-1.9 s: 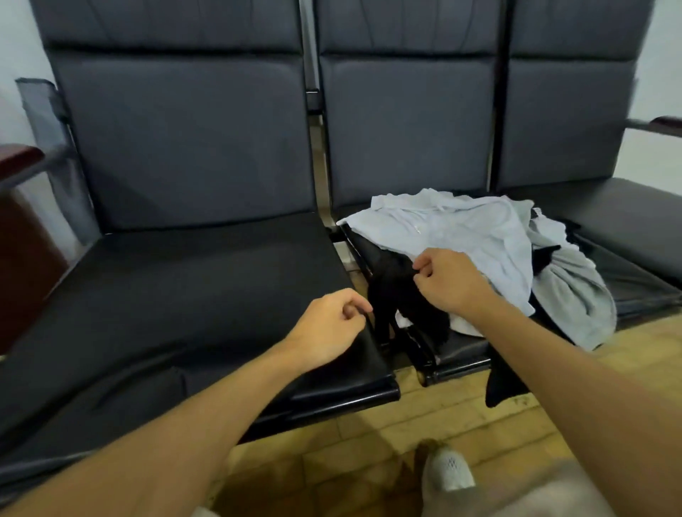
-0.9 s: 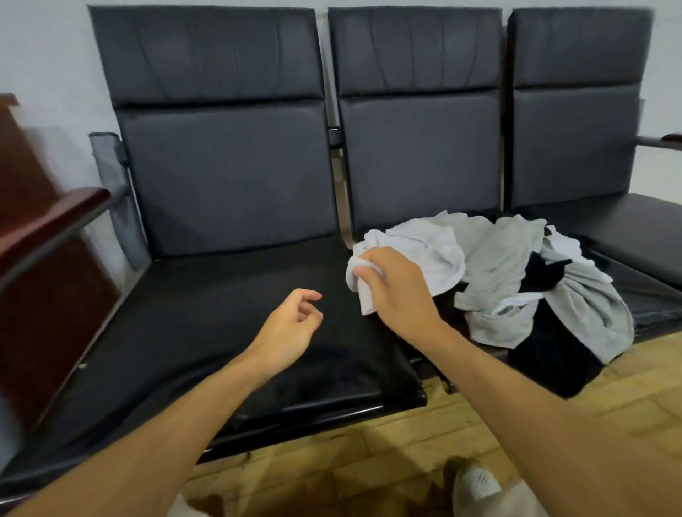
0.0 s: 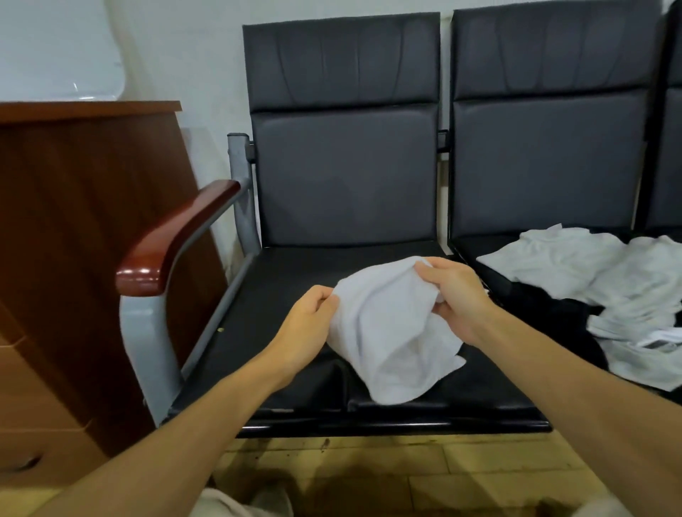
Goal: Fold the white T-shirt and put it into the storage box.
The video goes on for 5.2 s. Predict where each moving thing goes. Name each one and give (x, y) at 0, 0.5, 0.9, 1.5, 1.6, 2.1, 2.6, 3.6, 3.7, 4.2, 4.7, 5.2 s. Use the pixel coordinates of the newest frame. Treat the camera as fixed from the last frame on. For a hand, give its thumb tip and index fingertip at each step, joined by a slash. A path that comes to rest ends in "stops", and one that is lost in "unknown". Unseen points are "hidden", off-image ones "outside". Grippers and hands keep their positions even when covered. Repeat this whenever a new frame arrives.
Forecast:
white T-shirt: (392, 325) (413, 351) (419, 332) (406, 336) (397, 325) (389, 329) (373, 348) (420, 363) (417, 373) (438, 385) (407, 373) (406, 373)
left hand: (334, 295)/(346, 303) (414, 331)/(399, 303) (388, 318)/(368, 319) (345, 303)/(341, 321) (338, 279)/(340, 283) (407, 370)/(415, 365) (315, 318)/(342, 317) (438, 345)/(440, 366) (437, 350)/(435, 384) (405, 366)/(413, 352) (366, 352)/(370, 329) (359, 383)/(376, 351)
right hand: (415, 264)/(404, 263) (420, 293)/(423, 310) (468, 254)/(462, 256) (439, 294)/(439, 300) (437, 299)/(436, 303) (469, 324)/(448, 326) (395, 391)/(389, 339) (426, 316)/(414, 328) (419, 335)/(422, 359) (510, 440)/(485, 427) (449, 379)/(445, 380) (454, 362)/(454, 333)

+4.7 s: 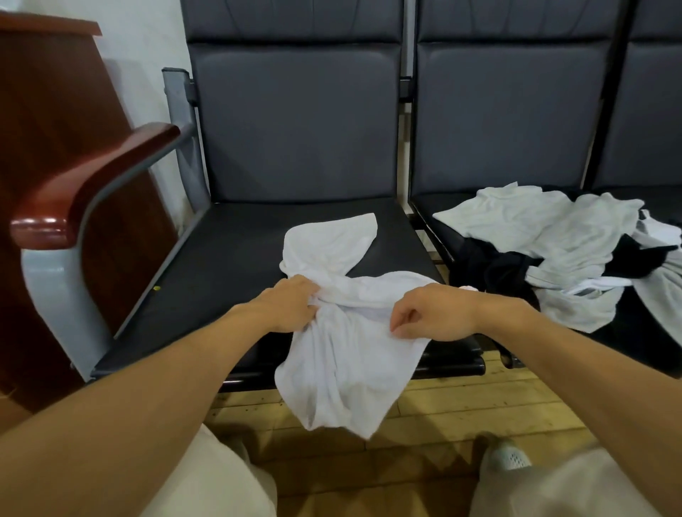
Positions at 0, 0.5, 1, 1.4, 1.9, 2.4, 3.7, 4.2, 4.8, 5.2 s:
white T-shirt: (352, 325) (351, 325) (349, 323) (349, 320) (340, 322) (341, 325) (331, 329) (347, 323) (347, 328) (345, 329)
left hand: (314, 307)/(319, 285) (303, 337)/(322, 306) (272, 302)/(280, 295) (284, 298)/(279, 301) (277, 289)/(276, 271) (283, 282)/(276, 297) (249, 320)/(281, 315) (277, 283)/(286, 295) (266, 308)/(284, 308) (267, 309)/(274, 305)
right hand: (392, 330)/(389, 331) (400, 314)/(403, 287) (410, 292)/(401, 289) (425, 301)/(410, 307) (423, 298)/(418, 308) (429, 308)/(411, 316) (406, 329)/(403, 328) (413, 266)/(412, 278) (425, 280)/(414, 282) (412, 289)/(413, 292)

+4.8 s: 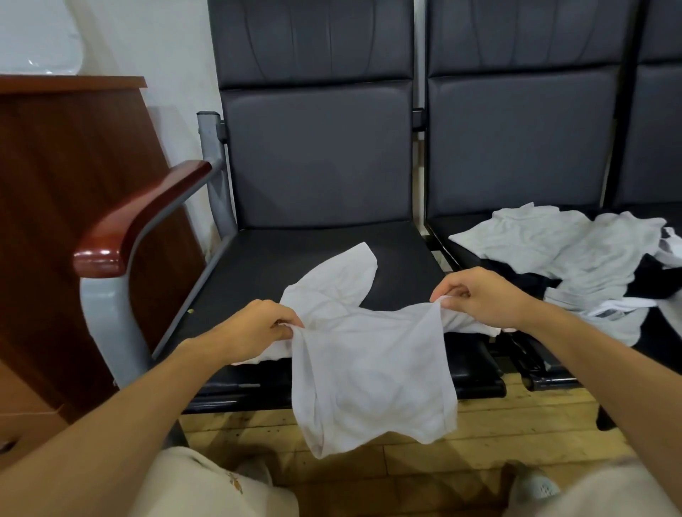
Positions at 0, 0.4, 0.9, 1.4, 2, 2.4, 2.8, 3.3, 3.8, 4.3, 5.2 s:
white T-shirt: (368, 350) (365, 351) (361, 350) (378, 336) (385, 343) (382, 344) (361, 351) (354, 342) (341, 197) (387, 314) (348, 346)
left hand: (291, 330)/(307, 330) (292, 331)/(298, 327) (272, 313)/(292, 317) (281, 301)/(285, 294) (274, 337)/(273, 337) (279, 330)/(279, 326) (250, 299)/(251, 300) (245, 249)/(255, 249) outside (51, 10)/(98, 38) (247, 224)/(234, 231)
right hand: (442, 303)/(431, 305) (430, 311)/(431, 315) (452, 296)/(435, 301) (462, 262)/(462, 262) (451, 272)/(454, 279) (464, 271)/(452, 272) (466, 294)/(448, 295) (439, 229)/(422, 218) outside outside (445, 196)/(448, 194)

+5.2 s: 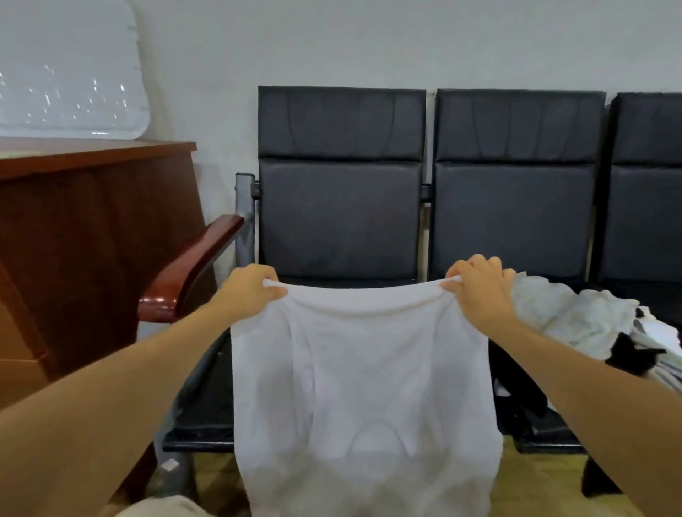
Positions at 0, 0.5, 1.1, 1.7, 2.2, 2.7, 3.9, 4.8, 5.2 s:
white T-shirt: (364, 400) (351, 388) (346, 376) (349, 374) (350, 375) (356, 357) (352, 345) (361, 377) (352, 352)
left hand: (286, 288)/(276, 293) (283, 301)/(288, 295) (297, 324)/(307, 315) (362, 440)/(347, 425) (361, 447)/(360, 438) (356, 374)/(355, 383) (290, 335)/(288, 352) (280, 326)/(286, 333) (258, 296)/(260, 307)
right hand: (448, 276)/(450, 274) (406, 298)/(403, 295) (396, 306)/(391, 289) (379, 462)/(379, 438) (391, 473)/(389, 430) (409, 374)/(417, 391) (404, 341)/(391, 328) (421, 365)/(425, 368) (404, 298)/(411, 299)

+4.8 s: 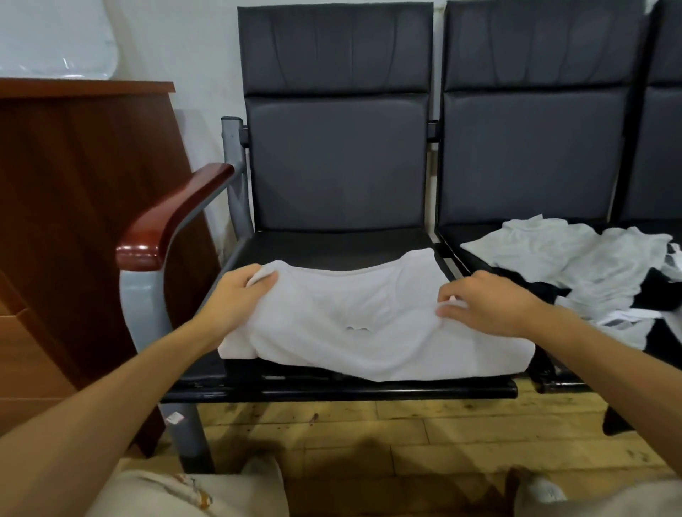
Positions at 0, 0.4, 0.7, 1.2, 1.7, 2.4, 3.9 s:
white T-shirt: (368, 322) (357, 300) (355, 299) (351, 307) (351, 297) (350, 327) (416, 321)
left hand: (275, 269)/(283, 278) (251, 243)/(255, 255) (264, 244)/(264, 251) (261, 258)/(256, 243) (303, 320)/(307, 306) (255, 321)/(249, 305) (463, 294)/(464, 298)
right hand: (434, 305)/(438, 309) (412, 238)/(420, 240) (398, 238)/(405, 240) (395, 255)/(394, 244) (381, 319)/(380, 301) (398, 323)/(391, 331) (518, 288)/(513, 298)

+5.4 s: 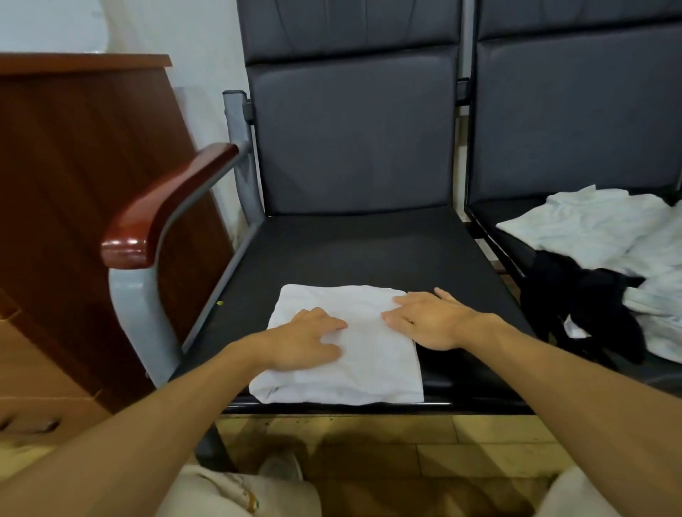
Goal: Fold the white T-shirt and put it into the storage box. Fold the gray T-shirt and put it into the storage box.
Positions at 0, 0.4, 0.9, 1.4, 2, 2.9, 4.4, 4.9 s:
white T-shirt: (350, 344) (341, 345) (342, 345) (338, 343) (336, 329) outside outside hidden
left hand: (341, 343)/(349, 323) (301, 320)/(270, 308) (312, 330)/(268, 305) (295, 319)/(281, 315) (292, 289)/(299, 282) outside (64, 444)/(89, 426) (389, 282)/(397, 279)
right hand: (389, 316)/(382, 320) (400, 293)/(406, 294) (414, 288)/(404, 281) (372, 317)/(398, 319) (377, 295)/(377, 243) outside (160, 372)/(158, 378) (430, 272)/(426, 276)

